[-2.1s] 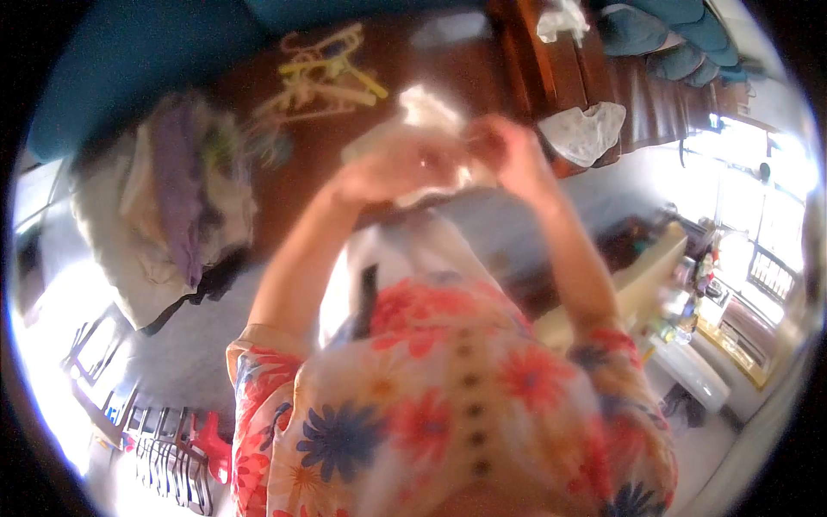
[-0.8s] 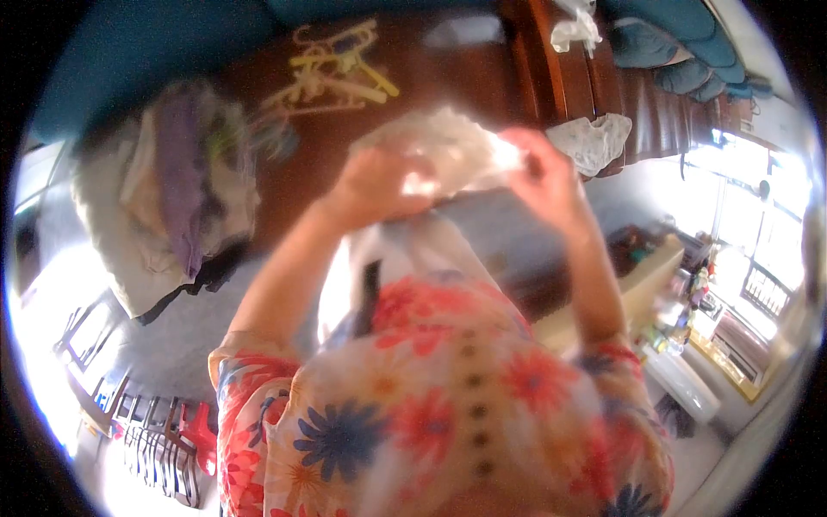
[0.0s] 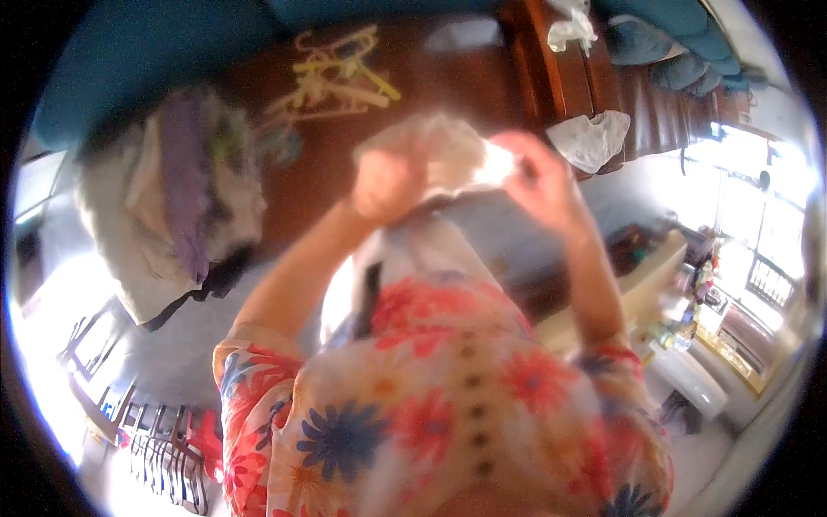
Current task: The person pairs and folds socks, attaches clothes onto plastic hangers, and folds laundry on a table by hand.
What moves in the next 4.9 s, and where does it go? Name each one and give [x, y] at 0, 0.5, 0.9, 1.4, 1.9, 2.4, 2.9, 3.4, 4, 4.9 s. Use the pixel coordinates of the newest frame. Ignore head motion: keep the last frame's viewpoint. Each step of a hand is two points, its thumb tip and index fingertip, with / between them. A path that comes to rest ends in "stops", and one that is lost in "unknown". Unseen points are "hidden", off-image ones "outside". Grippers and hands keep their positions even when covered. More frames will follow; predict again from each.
cream-white baby garment: [450, 155] [521, 161] [602, 161] [615, 221] [607, 266] [587, 221] [598, 261] [597, 280] [464, 292] [453, 405]
left hand: [423, 158]/[435, 140] [462, 133]/[474, 115] [578, 98]/[592, 71] [547, 140]/[555, 113] [580, 284]/[582, 256] [474, 181]/[478, 164] [610, 209]/[651, 133] [633, 284]/[647, 235] unknown
right hand: [511, 173]/[501, 142] [596, 172]/[598, 138] [660, 163]/[667, 136] [690, 215]/[699, 186] [656, 222]/[667, 198] [664, 207]/[660, 165] [634, 213]/[633, 167] [634, 190]/[627, 161] [524, 191]/[521, 187] [463, 229]/[441, 218]

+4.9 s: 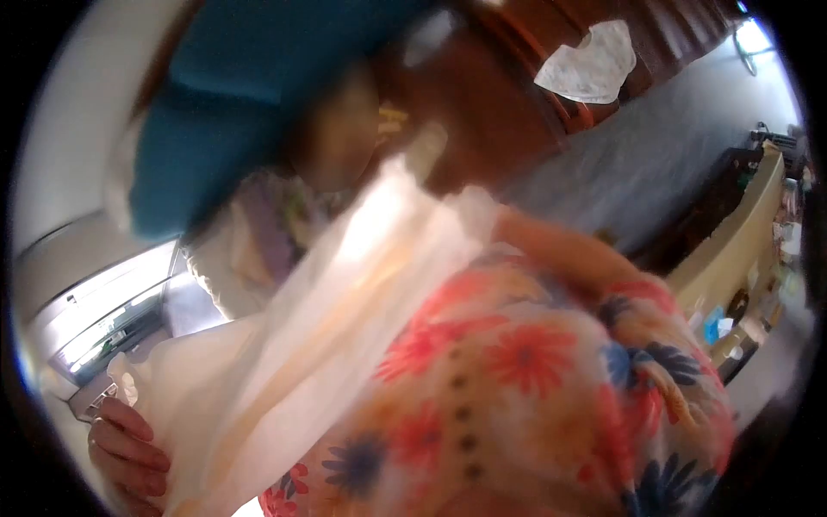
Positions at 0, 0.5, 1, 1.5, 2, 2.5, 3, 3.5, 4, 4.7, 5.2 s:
cream-white baby garment: [310, 339] [321, 358] [328, 382] [337, 374] [358, 362] [349, 378] [362, 355] [360, 363] [359, 349] [347, 347] [331, 367]
left hand: [149, 500]/[159, 498] outside outside outside outside outside outside outside outside outside outside
right hand: [444, 211]/[426, 208] [469, 185]/[461, 176] [457, 238]/[442, 241] [454, 197]/[437, 200] [512, 197]/[499, 190] [492, 230]/[460, 209] [494, 155]/[477, 140] [486, 187]/[465, 173] [498, 268]/[484, 247] [463, 214]/[453, 207] [433, 216]/[400, 197]

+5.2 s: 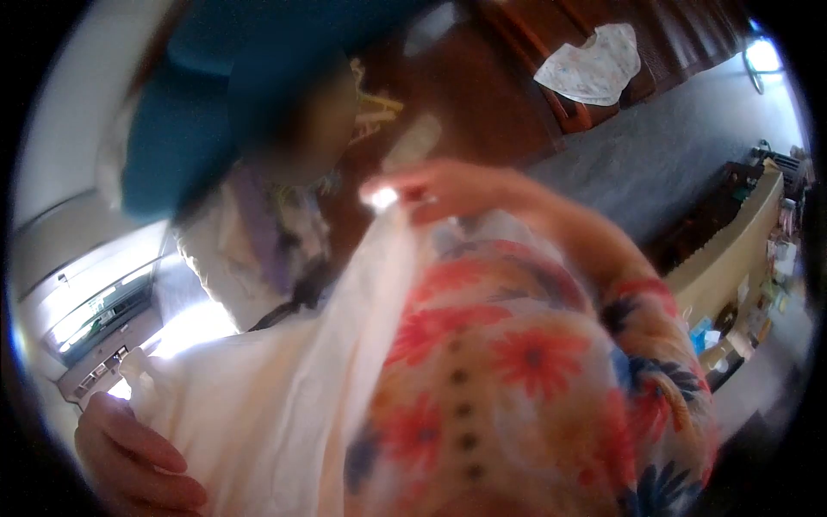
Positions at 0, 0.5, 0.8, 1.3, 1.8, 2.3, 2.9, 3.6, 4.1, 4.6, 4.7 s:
cream-white baby garment: [297, 375] [322, 134] [372, 169] [377, 183] [435, 255] [460, 181] [420, 148] [424, 289] [386, 197] [438, 161] [433, 149]
left hand: outside [173, 233]/[174, 225] [253, 219]/[248, 204] [273, 232]/[268, 222] [339, 282]/[345, 259] [426, 195]/[447, 183] [358, 158]/[378, 160] [352, 290]/[406, 265] [329, 232]/[362, 185] [410, 186]/[428, 170] [408, 181]/[422, 165]
right hand: [415, 219]/[381, 198] [489, 108]/[491, 101] [501, 116]/[500, 101] [507, 157]/[506, 141] [532, 304]/[515, 287] [466, 109]/[437, 108] [509, 156]/[498, 135] [453, 244]/[429, 221] [451, 227]/[427, 236] [463, 165]/[448, 160] [467, 160]/[453, 159]

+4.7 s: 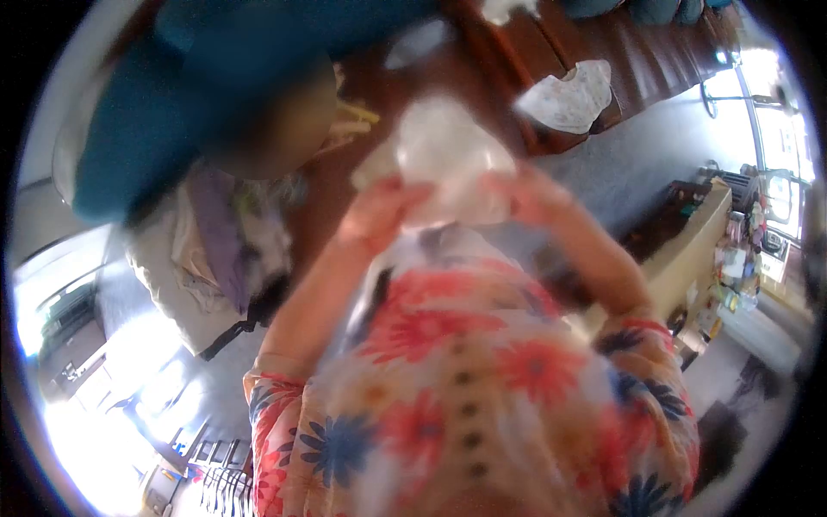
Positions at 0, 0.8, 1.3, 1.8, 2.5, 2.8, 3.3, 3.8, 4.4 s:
cream-white baby garment: [450, 162] [436, 245] [425, 229] [446, 65] [439, 119] [439, 119] [435, 111] [437, 121] [437, 124]
left hand: [425, 191]/[430, 176] [401, 275]/[402, 230] [406, 275]/[420, 252] [418, 103]/[422, 90] [433, 149]/[435, 135] [439, 129]/[438, 122] [447, 163]/[449, 153] [448, 152]/[450, 144] [437, 178]/[441, 162]
right hand: [488, 176]/[466, 174] [475, 278]/[470, 232] [476, 276]/[473, 262] [495, 97]/[486, 83] [480, 146]/[480, 136] [474, 131]/[476, 117] [460, 159]/[454, 137] [453, 158]/[455, 165] [455, 175]/[453, 153]

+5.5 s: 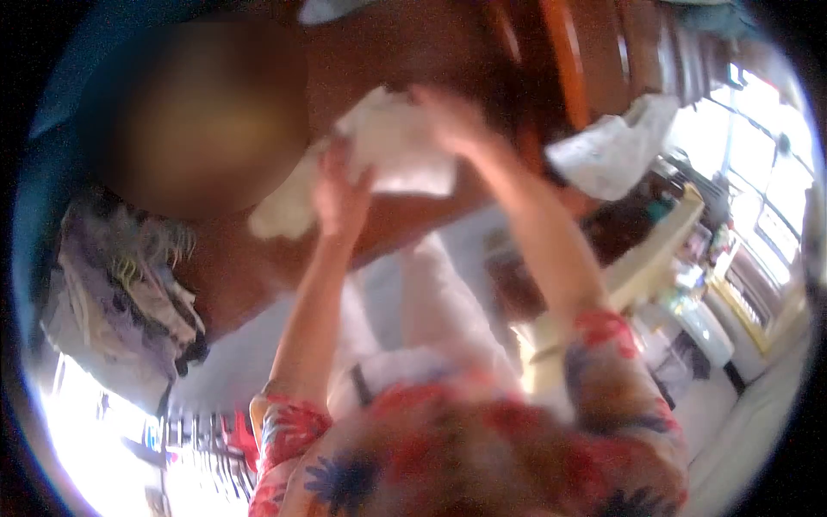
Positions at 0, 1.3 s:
cream-white baby garment: [398, 145] [628, 154]
left hand: [374, 170]/[345, 139] [373, 232]/[360, 212]
right hand: [415, 141]/[419, 93] [652, 192]/[639, 181]

